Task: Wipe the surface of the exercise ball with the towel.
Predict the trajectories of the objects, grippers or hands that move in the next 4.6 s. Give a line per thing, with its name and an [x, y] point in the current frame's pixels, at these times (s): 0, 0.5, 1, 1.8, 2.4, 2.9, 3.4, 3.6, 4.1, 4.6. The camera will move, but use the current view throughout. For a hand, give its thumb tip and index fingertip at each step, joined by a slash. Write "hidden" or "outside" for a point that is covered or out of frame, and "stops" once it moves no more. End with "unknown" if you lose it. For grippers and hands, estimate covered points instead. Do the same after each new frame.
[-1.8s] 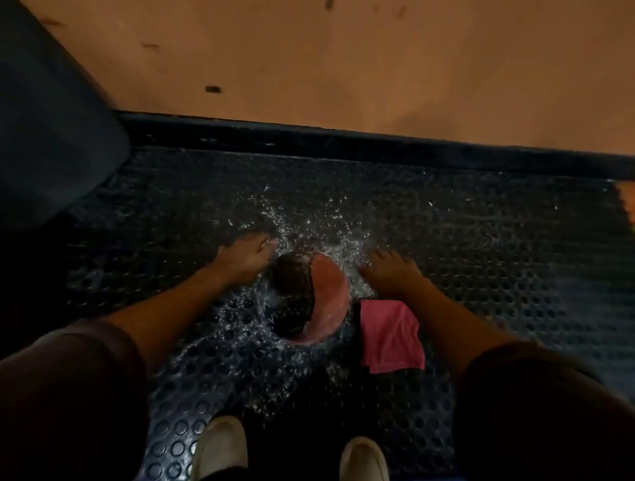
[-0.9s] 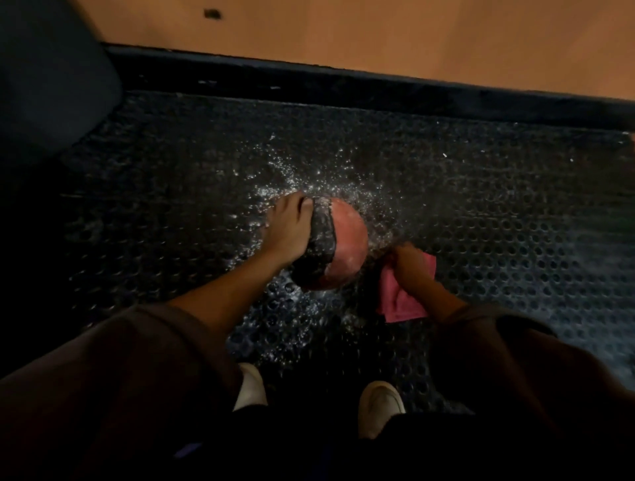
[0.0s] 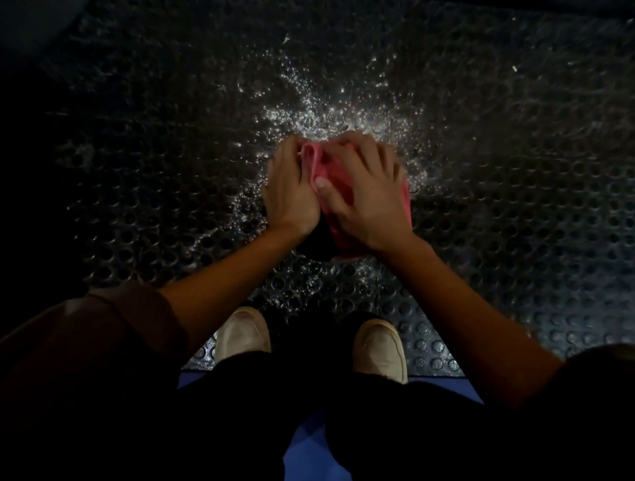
black and orange exercise ball: [343, 206] [342, 196] [340, 196] [337, 193] [340, 193] [337, 195] [336, 186] [338, 185] [339, 177] [338, 175]
pink towel: [352, 193] [349, 180] [367, 193] [367, 186] [366, 188] [358, 193] [350, 192] [361, 186] [353, 183] [353, 180]
left hand: [309, 148]/[310, 153] [308, 133]/[312, 146] [308, 143]/[315, 153] [310, 133]/[319, 152] [308, 145]/[311, 135] [302, 148]/[308, 137] [297, 129]/[310, 136] [317, 138]/[330, 124] [311, 127]/[324, 123] [310, 124]/[325, 120]
right hand: [320, 180]/[325, 148] [321, 155]/[327, 139] [348, 160]/[342, 141] [351, 150]/[347, 142] [348, 141]/[344, 134] [333, 151]/[326, 148] [334, 172]/[329, 162] [354, 146]/[352, 139] [329, 174]/[326, 170] [344, 161]/[338, 156]

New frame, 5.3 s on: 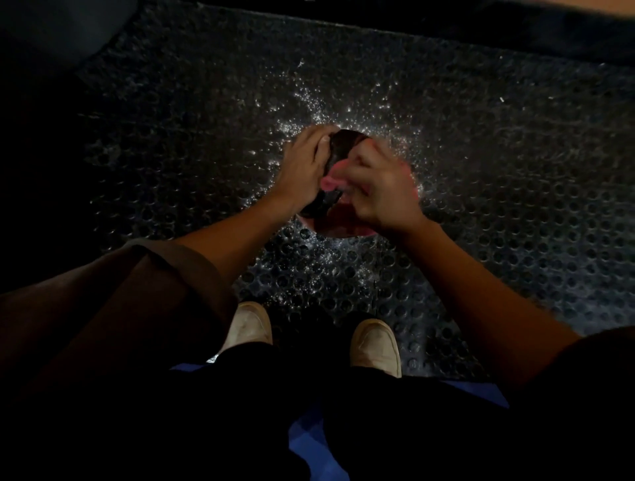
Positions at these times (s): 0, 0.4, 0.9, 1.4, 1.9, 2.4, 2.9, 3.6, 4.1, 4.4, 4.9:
black and orange exercise ball: [344, 183] [342, 192] [341, 208] [340, 202] [339, 203] [338, 206] [341, 208] [337, 206] [339, 210] [339, 211] [335, 213]
pink towel: [355, 185] [362, 191] [363, 200] [376, 190] [379, 190] [369, 191] [384, 194] [365, 191] [382, 196] [382, 196] [379, 204]
left hand: [324, 136]/[335, 133] [322, 147]/[337, 138] [300, 164]/[308, 168] [311, 150]/[320, 166] [309, 152]/[318, 166] [311, 150]/[321, 156] [315, 155]/[323, 156] [313, 153]/[323, 162] [320, 155]/[329, 159] [320, 156]/[331, 158] [302, 149]/[307, 159]
right hand: [338, 177]/[332, 175] [347, 173]/[343, 170] [336, 180]/[333, 170] [350, 156]/[348, 153] [359, 153]/[359, 150] [341, 171]/[336, 171] [357, 160]/[355, 157] [337, 175]/[333, 172] [363, 160]/[357, 157] [363, 159]/[358, 158] [359, 163]/[360, 173]

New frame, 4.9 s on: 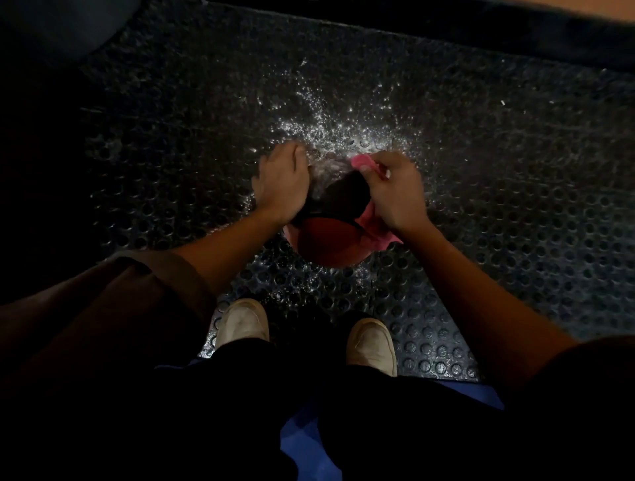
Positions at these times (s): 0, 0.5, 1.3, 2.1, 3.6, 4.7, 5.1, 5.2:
pink towel: [377, 203] [376, 198] [376, 203] [379, 208] [357, 198] [361, 204] [375, 206] [362, 208]
left hand: [302, 147]/[307, 158] [306, 164]/[304, 166] [318, 161]/[318, 164] [318, 162]/[321, 167] [304, 167]/[310, 167] [315, 156]/[334, 160] stops
right hand: [359, 162]/[359, 172] [353, 157]/[354, 160] [349, 171]/[343, 169] [353, 178]/[347, 173] [333, 156]/[336, 162] [330, 171]/[330, 168] [344, 161]/[346, 166] [332, 172]/[332, 170]

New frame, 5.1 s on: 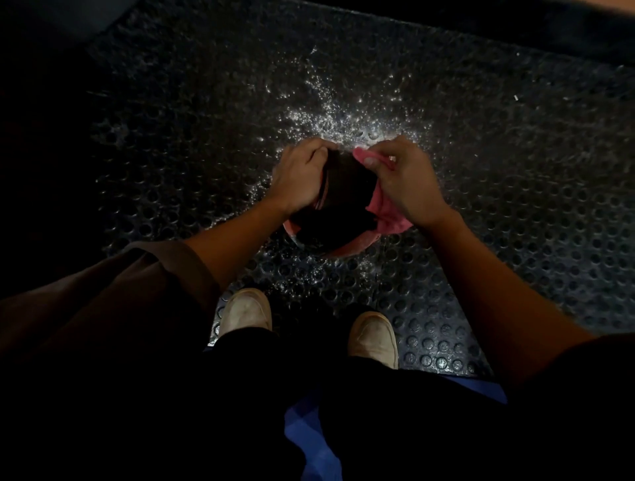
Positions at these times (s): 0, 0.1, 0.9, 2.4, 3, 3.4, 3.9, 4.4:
pink towel: [384, 198] [372, 200] [366, 186] [381, 203] [390, 199] [396, 207] [349, 179] [354, 185]
left hand: [320, 144]/[340, 146] [321, 146]/[340, 150] [306, 143]/[324, 147] [311, 142]/[329, 146] [306, 145]/[326, 146] [315, 147]/[334, 151] [302, 152]/[305, 154] [309, 153]/[314, 156]
right hand: [355, 151]/[356, 157] [342, 162]/[342, 160] [340, 163]/[338, 160] [351, 163]/[354, 164] [366, 158]/[365, 161] [366, 183]/[364, 180] [325, 163]/[322, 147] [341, 158]/[336, 156]

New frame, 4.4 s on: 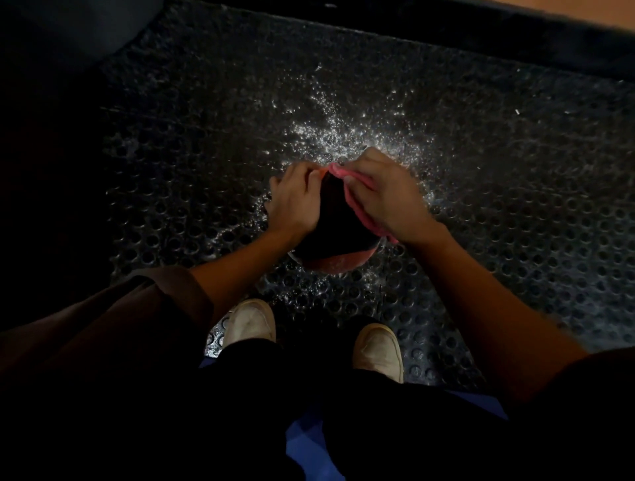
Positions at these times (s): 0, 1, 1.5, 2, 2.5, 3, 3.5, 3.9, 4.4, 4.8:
black and orange exercise ball: [334, 220] [328, 224] [325, 243] [326, 242] [325, 247] [329, 229] [326, 238] [329, 238] [329, 244] [320, 239]
pink towel: [358, 198] [362, 212] [368, 236] [375, 244] [368, 245] [368, 210] [375, 233] [367, 221] [377, 239] [366, 235]
left hand: [314, 168]/[319, 170] [311, 167]/[317, 169] [313, 191]/[324, 191] [312, 188]/[321, 186] [312, 197]/[320, 194] [323, 172]/[303, 166] [322, 180]/[320, 183] [328, 179]/[325, 189] [329, 191]/[328, 199] [313, 184]/[317, 195]
right hand: [345, 173]/[340, 170] [339, 179]/[338, 175] [355, 197]/[356, 197] [354, 200]/[357, 201] [349, 210]/[351, 207] [341, 182]/[342, 178] [360, 191]/[360, 195] [354, 188]/[356, 188] [358, 196]/[360, 194] [346, 197]/[346, 196]

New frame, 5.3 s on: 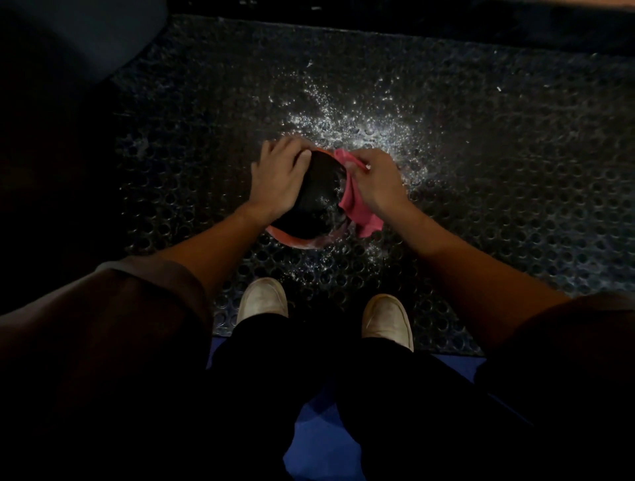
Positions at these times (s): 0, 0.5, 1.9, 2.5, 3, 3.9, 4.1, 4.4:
pink towel: [357, 196] [359, 193] [360, 196] [364, 190] [341, 177] [360, 186] stops
left hand: [304, 148]/[313, 151] [306, 150]/[313, 151] [300, 149]/[299, 146] [297, 146]/[284, 144] [292, 160]/[275, 158] [307, 154]/[310, 149] [302, 156]/[305, 150] [301, 154]/[303, 150]
right hand: [345, 155]/[342, 168] [341, 157]/[346, 170] [342, 170]/[343, 178] [348, 138]/[351, 141] [338, 172]/[338, 160] [351, 161]/[355, 156] [342, 168]/[353, 159] [341, 155]/[347, 152]

